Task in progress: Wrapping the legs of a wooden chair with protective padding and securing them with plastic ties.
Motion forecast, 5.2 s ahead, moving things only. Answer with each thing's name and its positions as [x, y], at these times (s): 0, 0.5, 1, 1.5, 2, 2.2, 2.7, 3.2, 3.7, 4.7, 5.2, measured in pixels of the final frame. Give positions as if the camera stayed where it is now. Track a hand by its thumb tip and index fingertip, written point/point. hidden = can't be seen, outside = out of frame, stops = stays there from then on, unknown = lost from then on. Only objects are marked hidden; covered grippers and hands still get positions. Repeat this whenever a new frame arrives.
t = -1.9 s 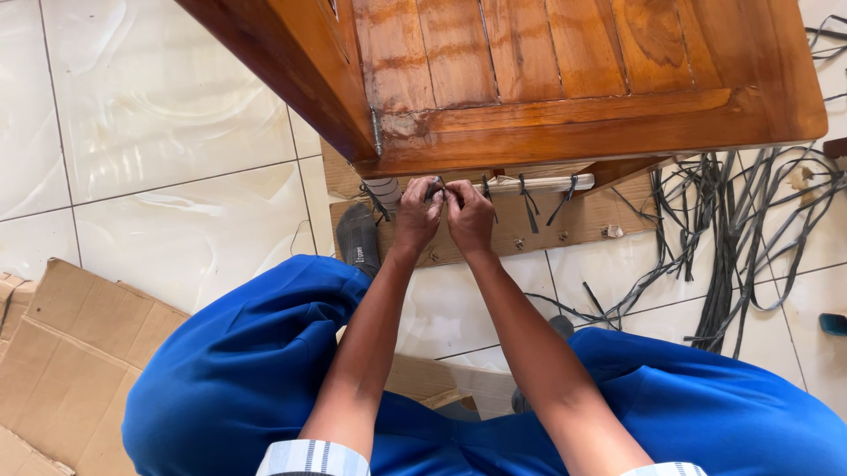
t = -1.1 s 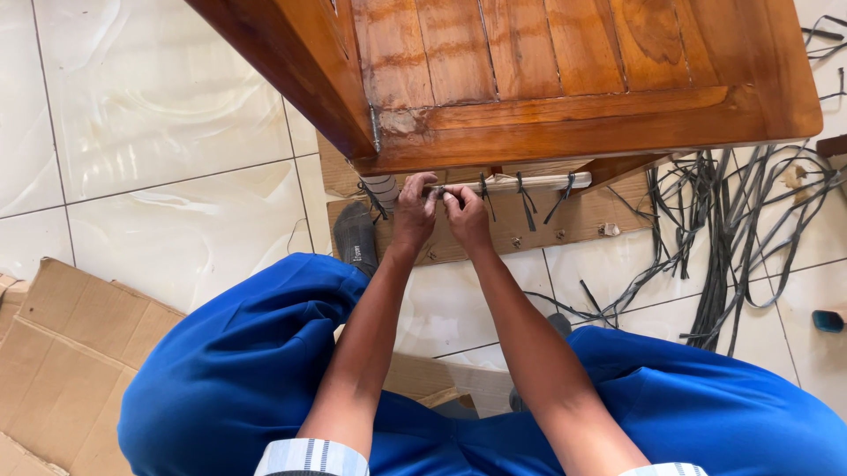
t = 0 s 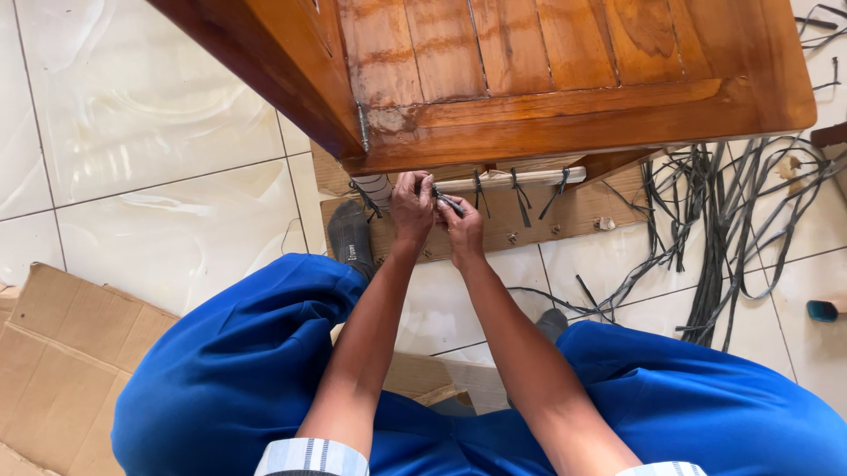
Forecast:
varnished wooden chair: [523, 73] [523, 73] [523, 73] [523, 73] [523, 73] [523, 73] [534, 90] [467, 79] [443, 87] [436, 122] [436, 122]
flat cardboard sheet with staples: [543, 218] [543, 218] [543, 218] [543, 218] [543, 218] [543, 218] [543, 218] [477, 185] [437, 186] [410, 193] [410, 193]
short black plastic tie: [445, 201] [437, 207] [432, 213] [297, 135] stops
left hand: [431, 177]/[429, 184] [428, 174]/[426, 180] [427, 174]/[425, 181] [451, 213]/[441, 176] [461, 239]/[447, 207] [480, 221]/[459, 194] [511, 208]/[443, 185] [372, 140]/[334, 115] [268, 42]/[270, 18] [371, 286]/[367, 280] [336, 357]/[293, 353]
right hand: [439, 200]/[438, 197] [439, 218]/[438, 219] [437, 229]/[434, 234] [469, 269]/[470, 272] [509, 267]/[505, 268] [581, 238]/[574, 241] [845, 118]/[828, 99] [712, 125]/[687, 127] [549, 172]/[543, 182] [402, 287]/[408, 294] [351, 318]/[362, 318]

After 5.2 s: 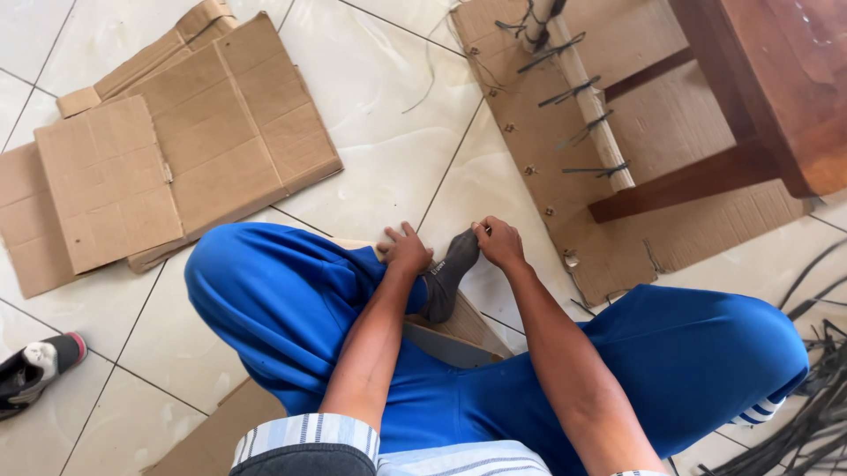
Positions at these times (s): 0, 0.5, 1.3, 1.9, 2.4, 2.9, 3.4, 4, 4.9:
long pale padding strip: [364, 247] [364, 247] [398, 227] [702, 207] [797, 228] [769, 195] [733, 209] [731, 213] [713, 180]
short black plastic tie: [679, 286] [679, 286] [679, 286] [679, 286] [679, 286] [679, 286] [681, 282] [699, 252] [756, 194]
left hand: [432, 249]/[402, 223] [432, 261]/[410, 218] [432, 211]/[430, 210] [680, 177]/[683, 168] [716, 204]/[712, 179] [719, 212]/[713, 151] [704, 210]/[711, 163] [706, 202]/[720, 160] [721, 209]/[701, 146]
right hand: [476, 225]/[480, 234] [476, 231]/[479, 237] [488, 233]/[489, 234] [640, 211]/[666, 170] [724, 227]/[737, 219] [698, 219]/[721, 189] [621, 285]/[636, 282] [706, 259]/[716, 256] [749, 188]/[740, 174]

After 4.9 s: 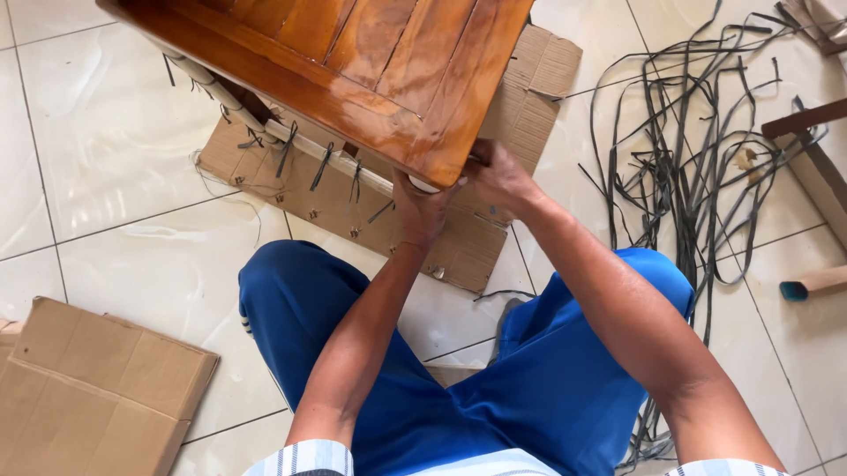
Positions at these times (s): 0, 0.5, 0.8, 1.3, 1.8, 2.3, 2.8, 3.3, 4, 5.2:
long pale padding strip: [426, 192] [432, 216] [430, 223] [425, 229] [428, 233] [427, 222] stops
short black plastic tie: [474, 161] [458, 189] [424, 204] [413, 216] [430, 218] [463, 211] [435, 223] [430, 228] [434, 228] [421, 244]
left hand: [468, 184]/[417, 153] [461, 187]/[414, 142] [445, 191]/[416, 143] [395, 188]/[401, 183] [427, 193]/[429, 202] [430, 193]/[432, 204] [429, 196]/[432, 202] [428, 203]/[428, 205] [443, 212]/[438, 210] [426, 210]/[427, 213]
right hand: [463, 165]/[448, 162] [429, 202]/[431, 161] [421, 192]/[430, 169] [424, 189]/[440, 175] [414, 185]/[433, 162] [454, 193]/[459, 168] [444, 193]/[444, 187] [440, 198]/[444, 192] [441, 193]/[448, 188] [440, 212]/[434, 208]

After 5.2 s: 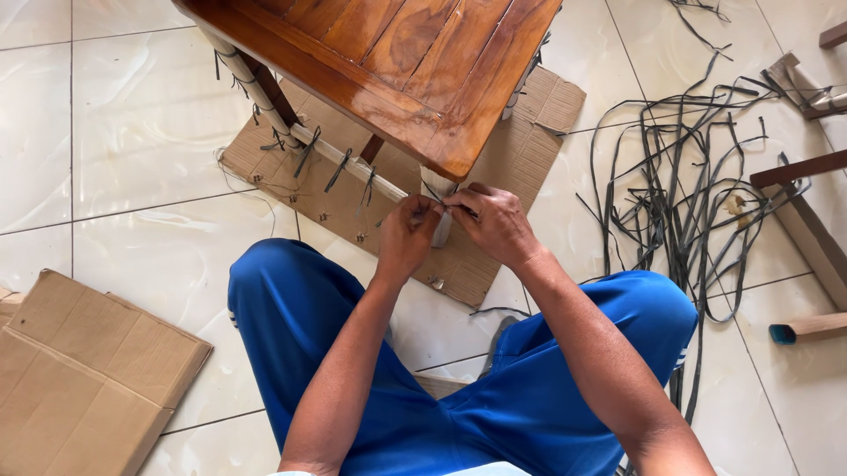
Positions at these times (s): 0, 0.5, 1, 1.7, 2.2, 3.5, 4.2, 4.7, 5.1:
left hand: [440, 210]/[441, 213] [437, 191]/[437, 199] [442, 195]/[438, 197] [443, 209]/[444, 205] [434, 205]/[435, 204] [443, 212]/[449, 207] [446, 200]/[462, 189] [448, 194]/[453, 191] [447, 194]/[451, 192]
right hand: [453, 211]/[448, 206] [453, 205]/[451, 203] [456, 202]/[446, 196] [468, 201]/[467, 194] [476, 186]/[479, 181] [459, 202]/[453, 192] [464, 203]/[459, 198] stops

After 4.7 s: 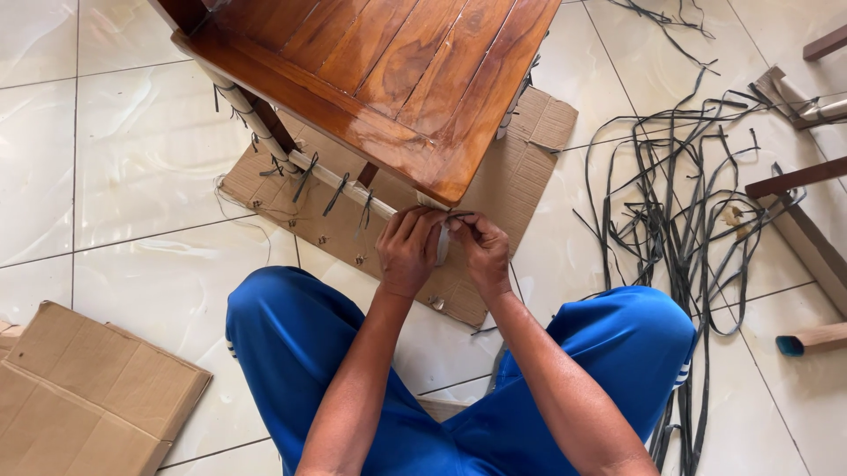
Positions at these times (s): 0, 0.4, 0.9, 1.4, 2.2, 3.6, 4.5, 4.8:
left hand: [441, 217]/[445, 214] [440, 217]/[443, 215] [438, 219]/[446, 216] [437, 223]/[441, 218] [438, 226]/[443, 223] [434, 224]/[435, 220] [483, 341]/[483, 335] [488, 345]/[487, 339]
right hand: [456, 224]/[455, 225] [451, 223]/[452, 220] [450, 227]/[447, 222] [452, 230]/[449, 225] [450, 229]/[447, 225] [461, 240]/[461, 240] [499, 335]/[504, 329] [538, 329]/[545, 323]

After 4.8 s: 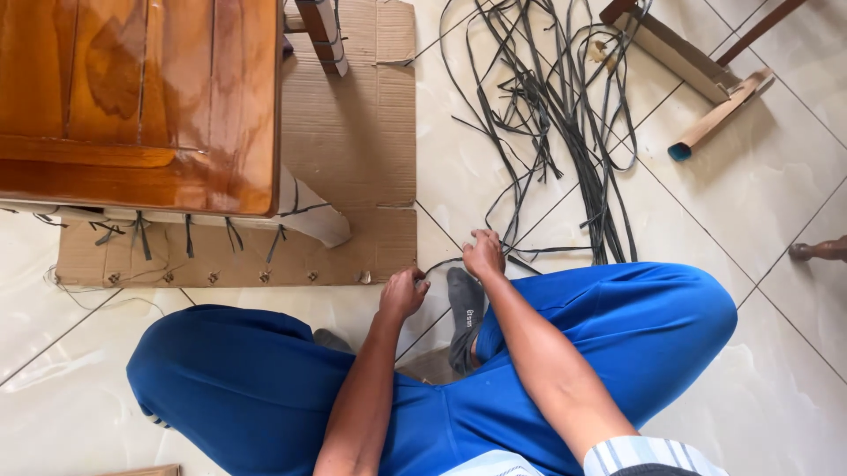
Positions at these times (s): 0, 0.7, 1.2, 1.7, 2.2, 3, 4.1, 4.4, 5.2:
short black plastic tie: [496, 205] [465, 183] [395, 246] [340, 156] [364, 196] [322, 209] [312, 242] [319, 246] [304, 221]
left hand: [426, 284]/[424, 278] [415, 255]/[417, 255] [392, 238]/[398, 238] [327, 226]/[324, 222] [280, 193]/[285, 184] [302, 229]/[311, 225] [287, 228]/[293, 224] [296, 231]/[303, 227] [322, 222]/[327, 224]
right hand: [467, 244]/[471, 234] [442, 233]/[439, 226] [407, 237]/[406, 237] [357, 159]/[358, 163] [313, 163]/[311, 168] [333, 187]/[341, 194] [338, 186]/[338, 189] [338, 198]/[338, 201] [328, 250]/[325, 255]

